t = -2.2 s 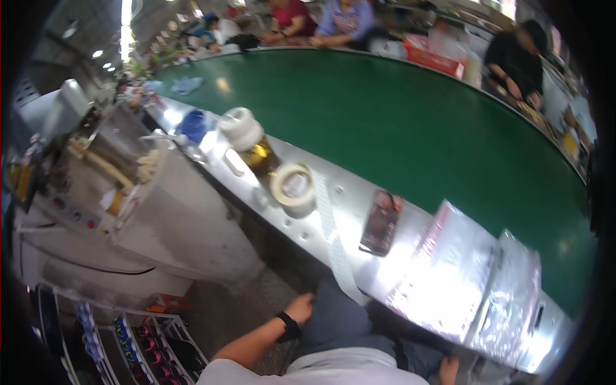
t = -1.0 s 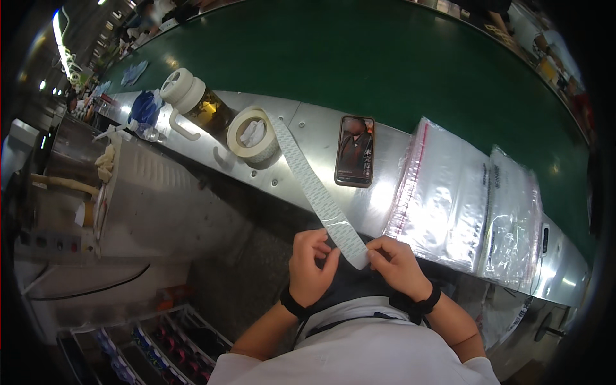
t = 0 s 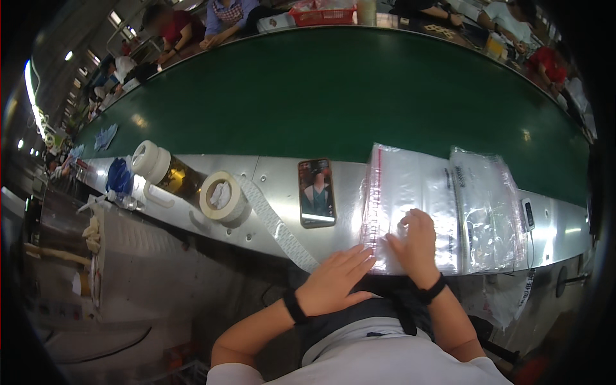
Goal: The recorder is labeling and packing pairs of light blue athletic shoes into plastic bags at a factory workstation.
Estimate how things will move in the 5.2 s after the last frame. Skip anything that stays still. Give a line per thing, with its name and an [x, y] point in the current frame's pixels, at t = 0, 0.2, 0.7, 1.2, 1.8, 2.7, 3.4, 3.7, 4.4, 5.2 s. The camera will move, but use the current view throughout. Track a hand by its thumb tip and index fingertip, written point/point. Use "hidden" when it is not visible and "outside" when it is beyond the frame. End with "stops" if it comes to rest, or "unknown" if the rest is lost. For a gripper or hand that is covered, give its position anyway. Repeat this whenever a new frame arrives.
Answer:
label roll with trailing backing strip: [273, 221] [273, 221] [273, 221] [273, 221] [273, 221] [273, 221] [273, 221] [286, 236] [290, 244] [289, 225]
clear plastic bag with pink seal: [411, 207] [412, 211] [415, 212] [421, 204] [417, 213] [398, 225] [485, 221] stops
small white label: hidden hidden [405, 226] [415, 233] hidden hidden hidden hidden hidden hidden
left hand: [367, 293]/[373, 257] [370, 294]/[373, 260] [399, 220]/[410, 218] [416, 224]/[422, 227] [414, 213]/[415, 228] [245, 246]/[255, 236] [312, 266]/[317, 265] [332, 265]/[338, 269] [239, 207]/[247, 205] [353, 295]/[355, 287]
right hand: [394, 235]/[406, 222] [392, 239]/[403, 230] [413, 233]/[415, 233] [441, 232]/[440, 233] [414, 261]/[417, 236] [416, 246]/[414, 239] [516, 260]/[522, 250] [374, 282]/[369, 262] [380, 296]/[386, 299] [356, 290]/[363, 294]

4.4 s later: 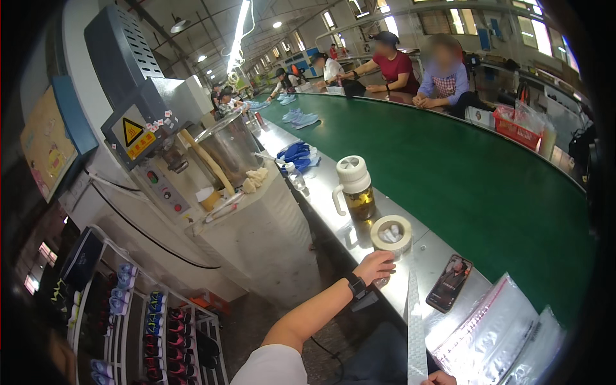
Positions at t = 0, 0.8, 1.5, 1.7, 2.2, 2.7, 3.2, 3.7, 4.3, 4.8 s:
label roll with trailing backing strip: [415, 303] [417, 291] [421, 289] [421, 288] [423, 289] [423, 286] [417, 282] stops
small white label: hidden hidden hidden hidden hidden [397, 367] hidden hidden hidden [486, 340]
left hand: [388, 254]/[392, 256] [407, 372]/[411, 368] [401, 364]/[392, 361] [403, 366]/[401, 356] [401, 362]/[397, 364] [395, 354]/[394, 356] [437, 367]/[448, 352] [430, 377]/[445, 356] [453, 355]/[456, 349] [491, 329]/[493, 336]
right hand: [426, 382]/outside [417, 367]/[417, 373] [416, 370]/[414, 370] [413, 367]/[409, 365] [408, 364]/[405, 365] [411, 363]/[412, 367] [463, 360]/[473, 352] [469, 349]/[480, 346] [486, 357]/[484, 361] [491, 361]/[489, 363]

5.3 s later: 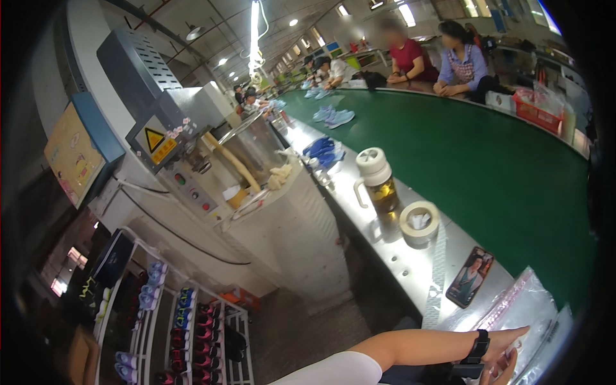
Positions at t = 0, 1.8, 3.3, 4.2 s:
left hand: [524, 330]/[522, 349] [437, 343]/[437, 344] [414, 343]/[418, 344] [454, 372]/[468, 350]

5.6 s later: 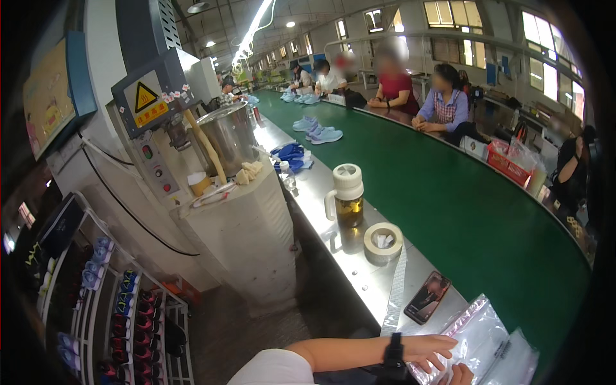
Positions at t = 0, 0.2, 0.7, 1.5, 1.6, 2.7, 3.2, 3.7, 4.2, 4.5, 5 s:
label roll with trailing backing strip: [397, 289] [397, 289] [397, 289] [397, 296] [398, 296] [407, 297] [411, 291] stops
clear plastic bag with pink seal: [467, 345] [463, 352] outside [506, 380] stops
small white label: hidden hidden hidden hidden hidden [369, 380] [416, 377] [412, 381] [470, 349] [462, 356] hidden
left hand: [456, 344]/[457, 346] [385, 337]/[393, 339] [374, 348]/[376, 350] [377, 345]/[379, 335] [374, 340]/[376, 325] [378, 373]/[378, 371] [413, 374]/[432, 358] [412, 376]/[424, 360] [470, 341]/[474, 347] [464, 347]/[464, 357] [472, 350]/[467, 359]
right hand: [443, 378]/[458, 366] [460, 370]/[455, 376] unknown

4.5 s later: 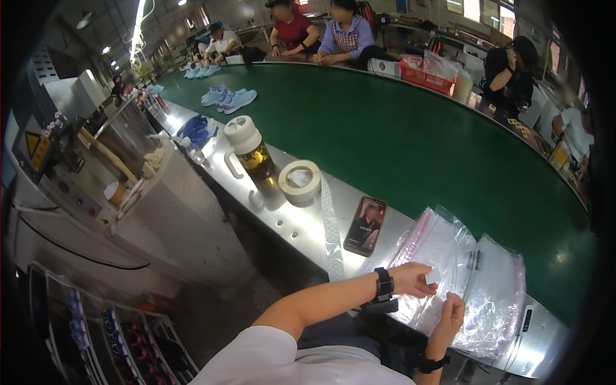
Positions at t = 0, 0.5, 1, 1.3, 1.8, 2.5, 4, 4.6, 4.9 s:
label roll with trailing backing strip: [332, 236] [332, 236] [332, 236] [335, 230] [351, 241] [343, 230] stops
clear plastic bag with pink seal: [433, 269] [434, 267] [436, 271] [485, 303] [493, 298] stops
small white label: hidden hidden hidden hidden hidden hidden [385, 325] [446, 269] [436, 281]
left hand: [430, 268]/[435, 278] [438, 271]/[438, 279] [322, 283]/[327, 284] [330, 293]/[333, 292] [352, 297]/[356, 302] [342, 320]/[341, 309] [380, 323]/[388, 298] [440, 261]/[450, 268] [442, 272]/[445, 274]
right hand: [450, 301]/[447, 300] [412, 315]/[433, 293] [473, 297]/[468, 297] [496, 349]/[498, 349] [376, 320]/[373, 312] [349, 318]/[347, 315] [412, 287]/[425, 285] [432, 289]/[431, 292] [457, 295]/[456, 295]

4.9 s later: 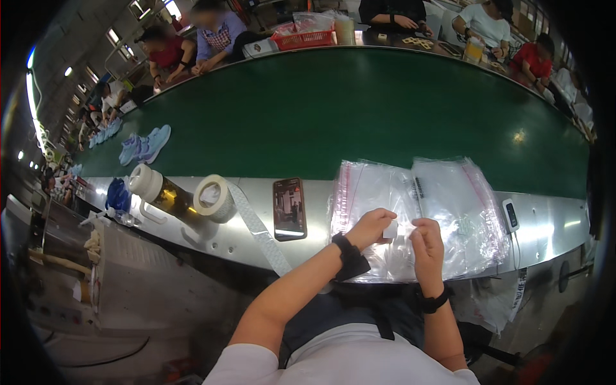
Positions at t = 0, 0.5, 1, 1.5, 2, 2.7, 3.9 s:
label roll with trailing backing strip: [257, 229] [257, 229] [257, 229] [266, 242] [259, 241] [265, 226] [257, 230]
clear plastic bag with pink seal: [377, 219] [378, 218] [461, 219] stops
left hand: [390, 219]/[396, 218] [358, 240]/[369, 235] [288, 286]/[292, 283] [319, 289]/[325, 292] [289, 296]/[281, 286] [308, 294]/[309, 287] [349, 281]/[345, 255]
right hand: [414, 236]/[414, 236] [380, 270]/[378, 248] [493, 246]/[491, 246] [360, 296]/[352, 277] [320, 296]/[320, 293] [309, 291]/[313, 289] [360, 243]/[371, 222]

